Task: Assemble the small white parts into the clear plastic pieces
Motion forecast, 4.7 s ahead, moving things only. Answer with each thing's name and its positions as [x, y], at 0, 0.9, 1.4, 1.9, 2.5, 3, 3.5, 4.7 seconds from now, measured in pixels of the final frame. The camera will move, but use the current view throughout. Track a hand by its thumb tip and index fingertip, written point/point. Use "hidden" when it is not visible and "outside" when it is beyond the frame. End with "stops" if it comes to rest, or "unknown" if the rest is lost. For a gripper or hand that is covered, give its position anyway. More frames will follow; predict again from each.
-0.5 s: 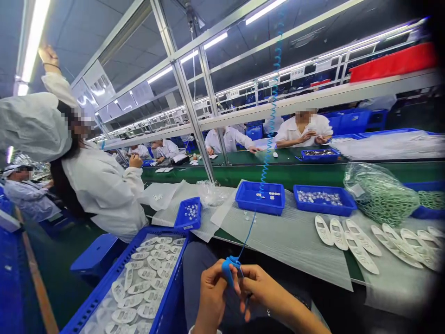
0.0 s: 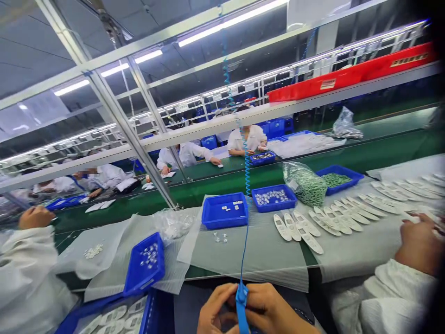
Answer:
white foam sheet: [243, 252] [243, 252] [243, 252] [243, 252] [243, 252] [245, 242] [242, 246] [237, 233]
right hand: [236, 310]/[238, 325] [236, 248]/[236, 240] unknown

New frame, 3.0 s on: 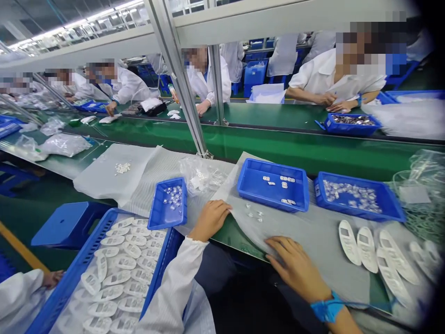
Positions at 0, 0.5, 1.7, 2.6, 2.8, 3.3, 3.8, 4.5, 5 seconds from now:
small round white and clear buttons: hidden hidden [277, 225] [310, 241] [309, 239] [305, 239] [301, 240] [294, 241] [296, 237]
small round white and clear button: hidden hidden hidden [268, 212] [268, 212] [268, 212] [274, 216] [300, 242] [295, 240]
left hand: [229, 210]/[233, 210] [225, 237]/[231, 238] [259, 219]/[271, 211] [286, 238]/[283, 228] [289, 241]/[286, 236] [276, 241]/[279, 231] [270, 220]/[272, 218] [281, 241]/[288, 240] [285, 246]/[292, 244]
right hand: [270, 256]/[265, 243] [282, 270]/[276, 260] [278, 227]/[273, 223] [313, 244]/[305, 237] [312, 240]/[304, 235] [308, 238]/[305, 242] [307, 233]/[299, 235] [300, 231]/[287, 226] [303, 234]/[290, 226]

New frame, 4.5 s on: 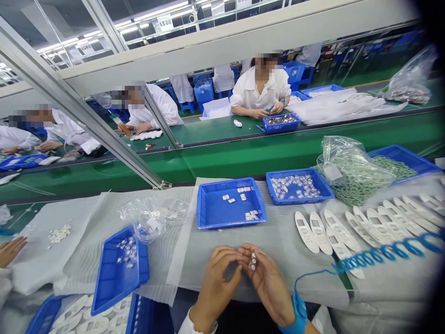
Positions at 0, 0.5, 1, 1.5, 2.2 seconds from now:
small round white and clear button: [251, 266] [247, 266] [252, 270] [246, 270] [225, 255]
left hand: [242, 267]/[247, 263] [246, 271]/[252, 266] [255, 278]/[256, 268] [246, 273]/[249, 264] [224, 260]/[229, 259]
right hand: [255, 248]/[246, 245] [257, 251]/[247, 244] [260, 256]/[254, 246] [264, 252]/[254, 246] [254, 247]/[244, 247]

